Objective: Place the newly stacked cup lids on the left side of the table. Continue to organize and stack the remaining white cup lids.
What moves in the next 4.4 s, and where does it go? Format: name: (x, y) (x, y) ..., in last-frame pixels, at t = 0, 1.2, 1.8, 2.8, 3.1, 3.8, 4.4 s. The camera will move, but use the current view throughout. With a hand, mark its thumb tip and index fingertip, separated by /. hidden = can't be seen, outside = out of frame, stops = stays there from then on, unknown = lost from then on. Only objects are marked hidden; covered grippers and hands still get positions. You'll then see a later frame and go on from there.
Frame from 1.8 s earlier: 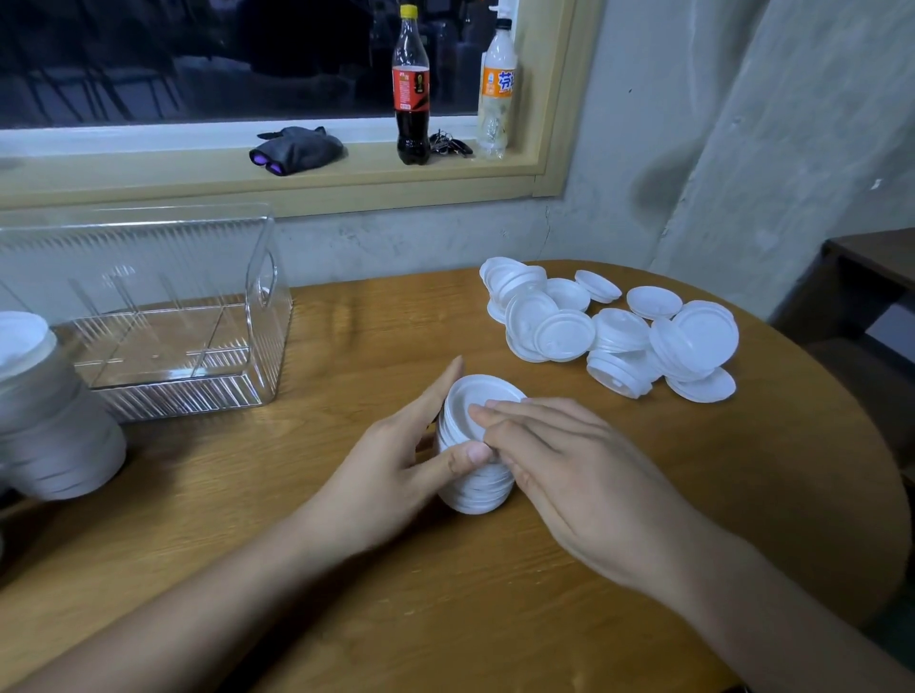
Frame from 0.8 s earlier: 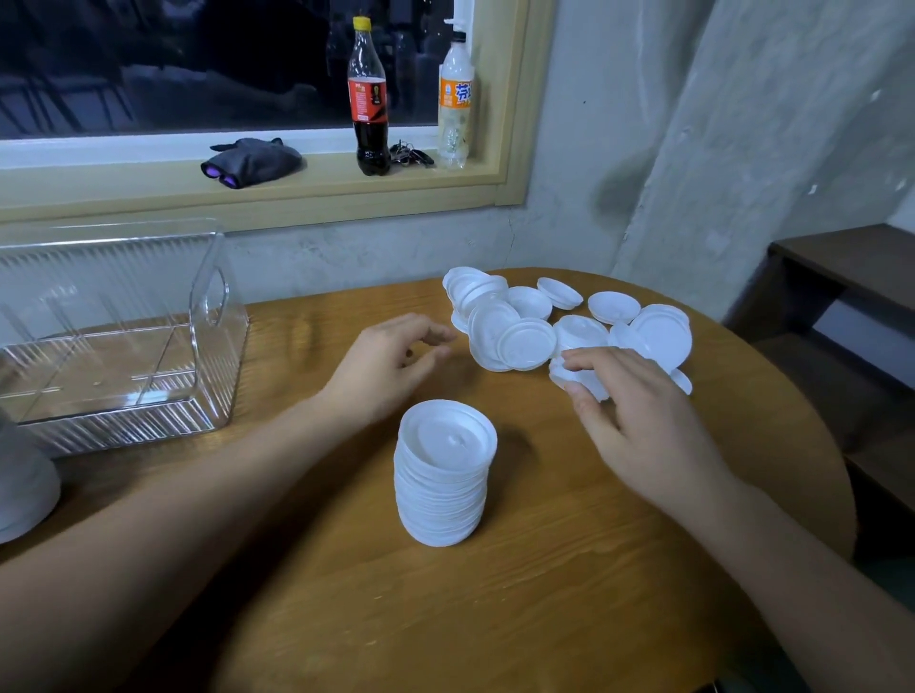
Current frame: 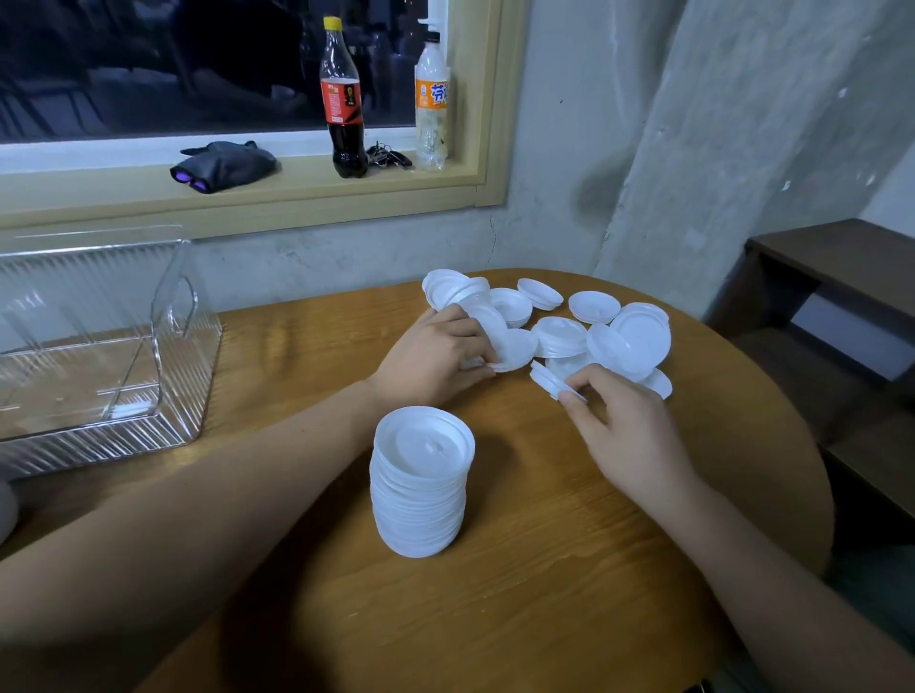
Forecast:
tall stack of white cup lids: (420, 486) (422, 493) (418, 482) (139, 562) (25, 582) outside outside
small bunch of white cup lids: (558, 383) (433, 401) (405, 440) hidden hidden hidden hidden
white cup lid: (510, 349) (395, 458) hidden hidden hidden hidden hidden
left hand: (491, 368)/(487, 359) (413, 493)/(384, 444) (441, 507)/(407, 397) (117, 647)/(48, 525) outside outside (253, 537)/(252, 507)
right hand: (568, 395)/(570, 401) (464, 437)/(457, 436) (432, 478)/(437, 485) (85, 641)/(77, 573) outside outside (275, 470)/(264, 428)

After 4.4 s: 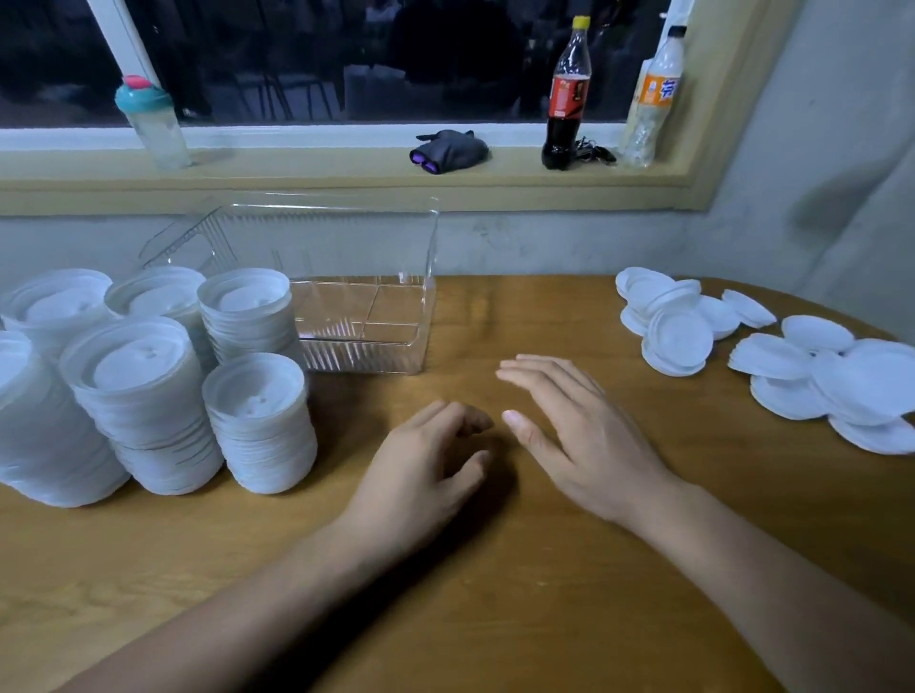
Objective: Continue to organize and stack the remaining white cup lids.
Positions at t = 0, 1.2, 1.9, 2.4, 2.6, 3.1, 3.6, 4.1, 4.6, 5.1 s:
short stack of white cup lids: (678, 340) (682, 339) (625, 411) (623, 423) (624, 420) (621, 428) stops
white cup lid: hidden (693, 299) (693, 299) (672, 310) (676, 303) (670, 367) (681, 393) (654, 399) (628, 424) (620, 427)
left hand: (481, 458)/(485, 434) (665, 335)/(643, 324) (597, 399)/(589, 402) (604, 393)/(589, 381) (635, 445)/(621, 366) (633, 433)/(624, 391) (650, 480)/(630, 390) (642, 495)/(637, 394) (637, 486)/(634, 397) (644, 483)/(637, 404)
right hand: (514, 409)/(504, 373) (779, 373)/(800, 348) (706, 367)/(703, 340) (688, 320)/(682, 309) (690, 324)/(686, 329) (680, 393)/(677, 392) (691, 423)/(687, 420) (672, 435)/(667, 437) (647, 455)/(630, 453) (655, 457)/(622, 441)

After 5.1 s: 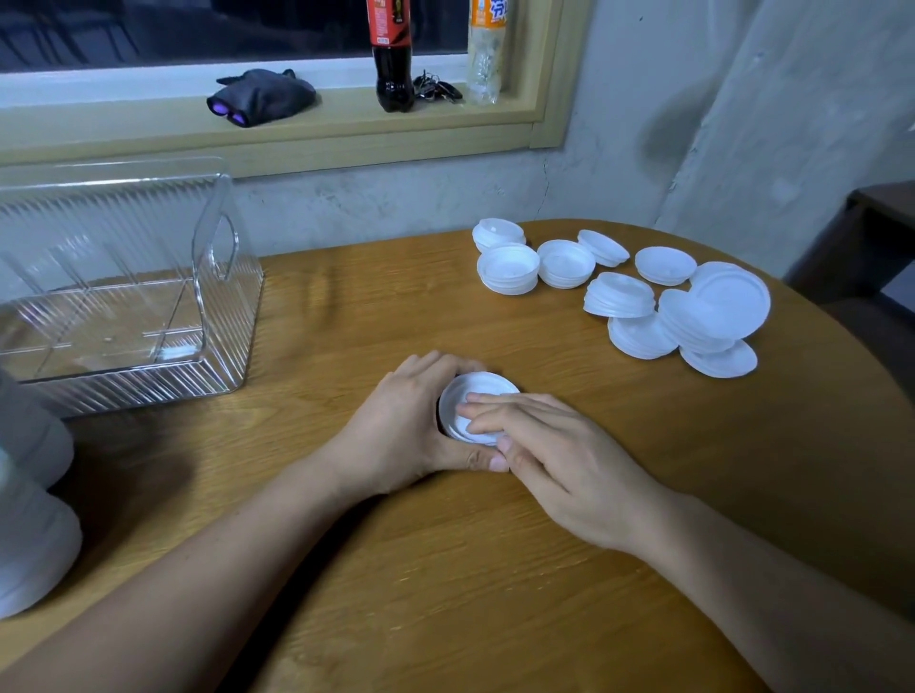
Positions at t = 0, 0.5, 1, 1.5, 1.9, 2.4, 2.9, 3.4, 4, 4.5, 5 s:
small bunch of white cup lids: (508, 264) (508, 264) (511, 263) (504, 263) (459, 312) (496, 396) hidden hidden hidden hidden hidden
small bunch of white cup lids: (619, 296) (619, 296) (620, 292) (616, 277) (541, 313) (561, 341) (496, 396) (485, 399) stops
small bunch of white cup lids: hidden hidden hidden hidden hidden hidden (670, 360) (670, 360) (670, 360) (651, 351) (654, 351)
left hand: (504, 469)/(491, 378) (473, 308)/(470, 305) (489, 296)/(487, 270) (482, 290)/(477, 274) (441, 343)/(430, 333) (471, 432)/(469, 421) (503, 455)/(457, 346) (506, 450)/(467, 344) (484, 399)/(470, 341) (481, 305)/(467, 278) (523, 297)/(484, 250)
right hand: (512, 437)/(476, 427) (596, 326)/(586, 308) (614, 312)/(629, 288) (617, 283)/(626, 276) (563, 310)/(566, 306) (581, 308)/(577, 322) (515, 363)/(519, 380) (499, 367)/(509, 382) (566, 345)/(559, 347) (631, 374)/(634, 359) (635, 389)/(639, 376)

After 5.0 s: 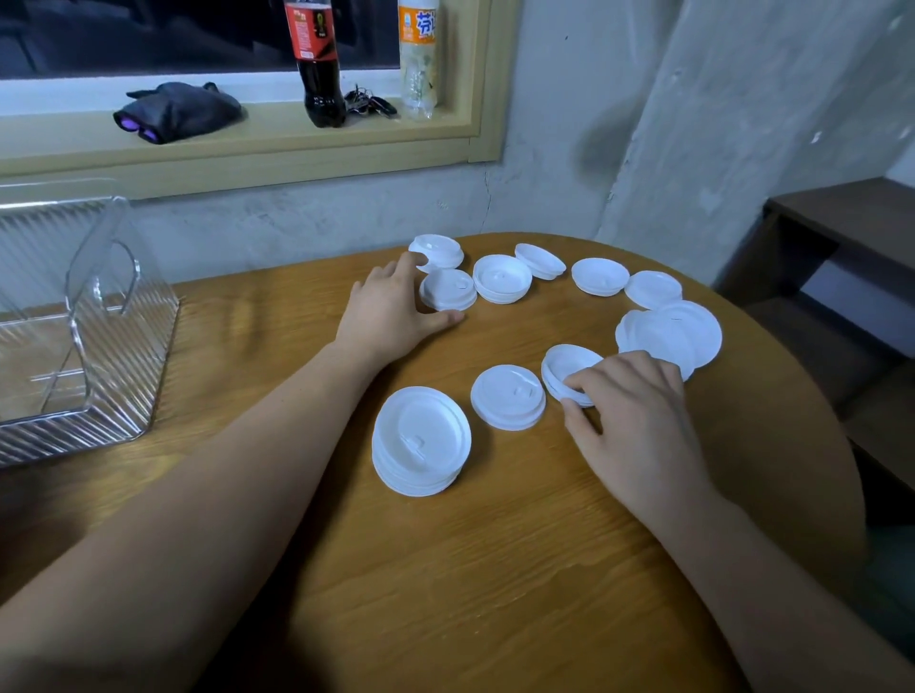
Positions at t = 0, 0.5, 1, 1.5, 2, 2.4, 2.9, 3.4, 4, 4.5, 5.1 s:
short stack of white cup lids: (420, 442) (420, 442) (420, 442) (420, 442) (410, 459) (402, 453) (392, 436) (388, 436) (414, 433) stops
small bunch of white cup lids: (573, 374) (577, 369) (456, 391) (364, 462) (367, 484) hidden hidden hidden hidden hidden hidden
small bunch of white cup lids: (448, 290) (442, 294) (354, 340) (313, 379) (371, 395) (406, 404) (400, 411) (393, 422) (418, 418) stops
left hand: (461, 314)/(420, 268) (456, 315)/(422, 272) (370, 364)/(328, 315) (341, 402)/(315, 349) (389, 439)/(351, 356) (423, 456)/(394, 351) (415, 482)/(375, 352) (406, 478)/(395, 393) (408, 483)/(388, 369) (396, 317)/(389, 298) (459, 279)/(422, 220)
right hand: (572, 405)/(576, 391) (577, 392)/(580, 390) (497, 412)/(497, 403) (429, 475)/(429, 472) (423, 479)/(413, 454) (468, 440)/(450, 391) (408, 474)/(393, 394) (370, 480)/(343, 413) (469, 412)/(448, 349) (488, 428)/(491, 359) (493, 415)/(499, 362)

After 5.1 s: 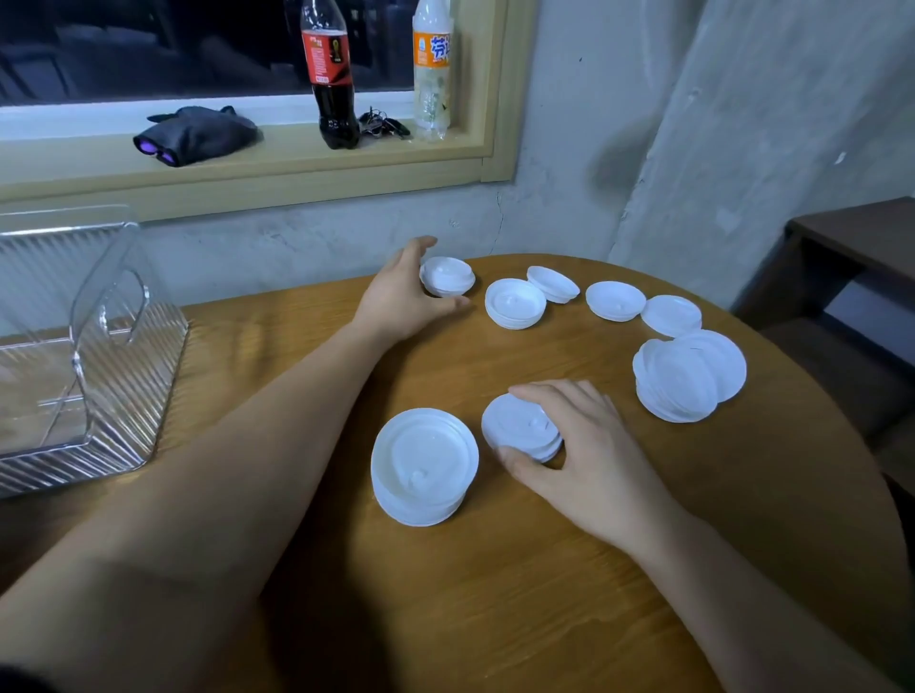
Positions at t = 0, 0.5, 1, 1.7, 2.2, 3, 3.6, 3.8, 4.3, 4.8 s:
small bunch of white cup lids: (520, 427) (527, 422) (515, 425) (505, 486) (505, 486) (505, 486) (505, 486) (505, 486) (505, 486) (518, 458)
small bunch of white cup lids: (446, 277) (435, 285) (352, 362) (396, 414) (405, 433) (430, 442) (431, 437) (429, 439) (416, 450) (424, 447)
left hand: (470, 303)/(434, 243) (461, 304)/(430, 255) (378, 383)/(336, 311) (427, 473)/(380, 341) (445, 501)/(405, 352) (378, 381)/(418, 471) (443, 514)/(420, 381) (439, 503)/(420, 385) (437, 517)/(414, 367) (455, 329)/(443, 308)
right hand: (504, 450)/(511, 393) (503, 442)/(516, 396) (502, 428)/(527, 361) (491, 417)/(482, 382) (463, 422)/(460, 367) (484, 396)/(490, 413) (465, 401)/(477, 416) (460, 403)/(473, 423) (449, 412)/(460, 431) (502, 445)/(515, 399)

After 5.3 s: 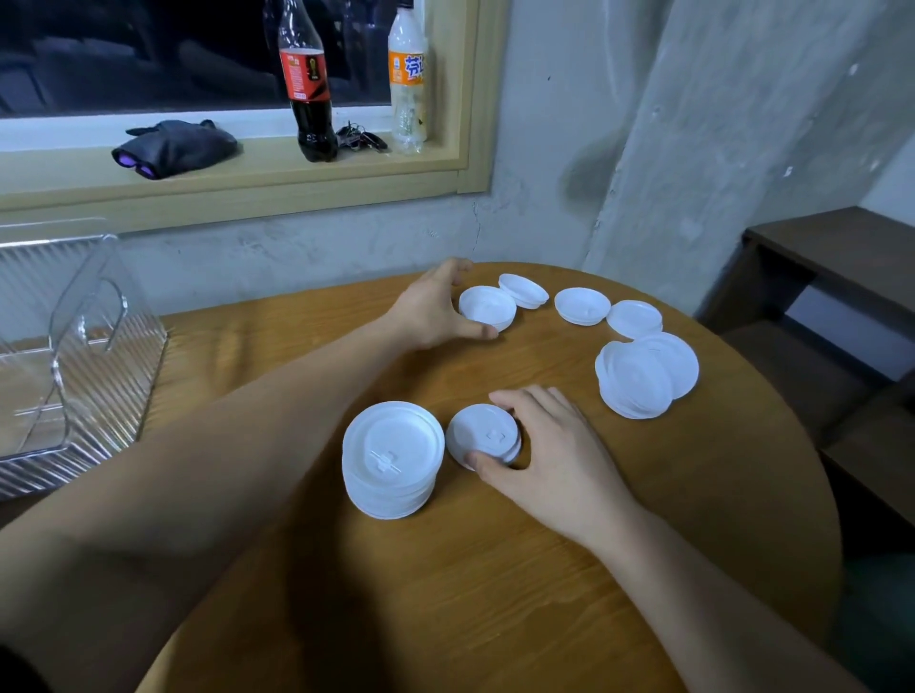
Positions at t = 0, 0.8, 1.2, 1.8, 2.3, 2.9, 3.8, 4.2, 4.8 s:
short stack of white cup lids: (392, 460) (392, 460) (392, 460) (398, 460) (399, 456) (393, 449) (317, 455) (146, 508) (67, 542)
small bunch of white cup lids: (483, 437) (474, 417) (467, 427) (421, 421) (312, 463) (295, 476) hidden hidden hidden
small bunch of white cup lids: (486, 309) (400, 310) (385, 422) (382, 444) (379, 447) hidden hidden hidden hidden
left hand: (500, 340)/(472, 272) (415, 349)/(398, 266) (389, 468)/(401, 354) (404, 501)/(410, 387) (411, 489)/(406, 364) (404, 488)/(402, 378) (338, 515)/(309, 400) (164, 573)/(101, 464) (52, 677)/outside
right hand: (474, 456)/(490, 402) (486, 421)/(504, 376) (480, 429)/(499, 380) (455, 430)/(462, 333) (455, 450)/(366, 360) (382, 490)/(347, 405) (291, 522)/(270, 437) (99, 586)/(59, 496) (40, 605)/(32, 540)

